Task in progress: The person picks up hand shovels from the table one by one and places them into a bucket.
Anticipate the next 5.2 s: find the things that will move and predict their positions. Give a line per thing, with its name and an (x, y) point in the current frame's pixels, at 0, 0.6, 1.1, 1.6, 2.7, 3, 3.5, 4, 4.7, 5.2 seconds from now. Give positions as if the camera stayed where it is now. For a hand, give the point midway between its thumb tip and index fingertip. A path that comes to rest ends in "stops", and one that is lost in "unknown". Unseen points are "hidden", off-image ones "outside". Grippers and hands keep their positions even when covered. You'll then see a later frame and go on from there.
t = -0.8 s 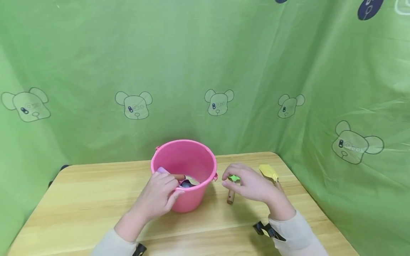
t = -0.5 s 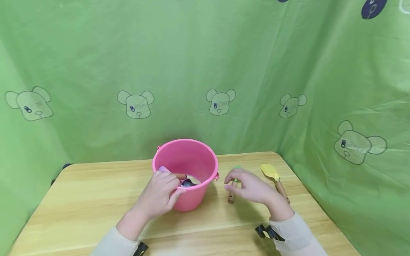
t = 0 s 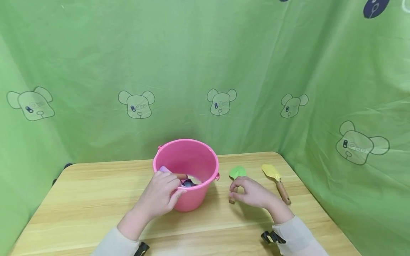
right hand: (240, 193) (240, 196) (243, 198) (242, 196) (238, 195) (236, 199) (234, 199) (235, 200) (233, 195) (236, 185)

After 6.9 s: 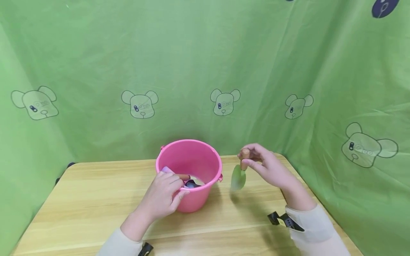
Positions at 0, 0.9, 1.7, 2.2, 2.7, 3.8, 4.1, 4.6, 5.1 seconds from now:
green shovel with wooden handle: (242, 169) (245, 143) (218, 144) (209, 154) (204, 161) (202, 172) (201, 174) (200, 178) (198, 183)
right hand: (252, 156) (257, 130) (230, 134) (218, 145) (211, 154) (206, 167) (206, 169) (205, 178) (206, 186)

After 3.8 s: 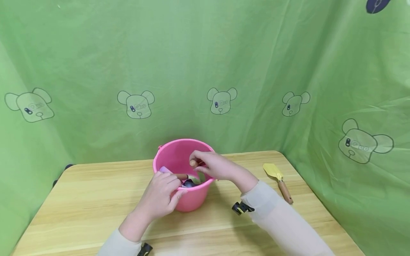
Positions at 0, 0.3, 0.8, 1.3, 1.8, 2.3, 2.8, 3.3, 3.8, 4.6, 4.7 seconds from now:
green shovel with wooden handle: (199, 171) (198, 173) (197, 178) (195, 183) stops
right hand: (203, 166) (203, 168) (203, 177) (203, 185) (206, 182) (205, 182) (204, 183) (202, 184) (206, 177) (223, 172) (227, 171)

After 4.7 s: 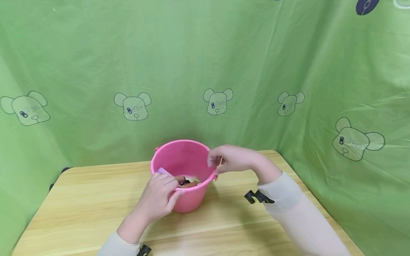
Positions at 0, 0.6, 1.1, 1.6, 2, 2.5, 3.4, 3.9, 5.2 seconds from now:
right hand: (223, 170) (245, 168) (261, 170) (273, 173) (280, 176) (286, 178) (287, 185) (288, 185) (284, 180)

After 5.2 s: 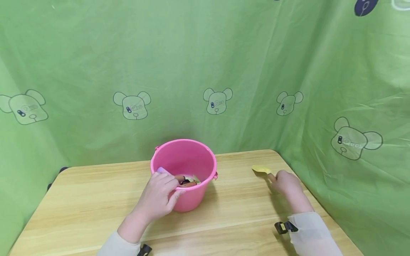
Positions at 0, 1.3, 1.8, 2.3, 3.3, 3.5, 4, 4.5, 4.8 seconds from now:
yellow shovel with wooden handle: (270, 175) (251, 175) (244, 174) (239, 175) (234, 178) (234, 178) (235, 178) (237, 170) (239, 164)
right hand: (283, 179) (266, 177) (258, 177) (253, 178) (248, 177) (249, 177) (249, 176) (252, 169) (254, 164)

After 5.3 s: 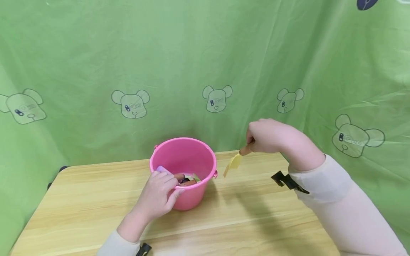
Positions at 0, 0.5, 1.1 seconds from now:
yellow shovel with wooden handle: (241, 153) (241, 144) (229, 137)
right hand: (259, 151) (261, 143) (250, 135)

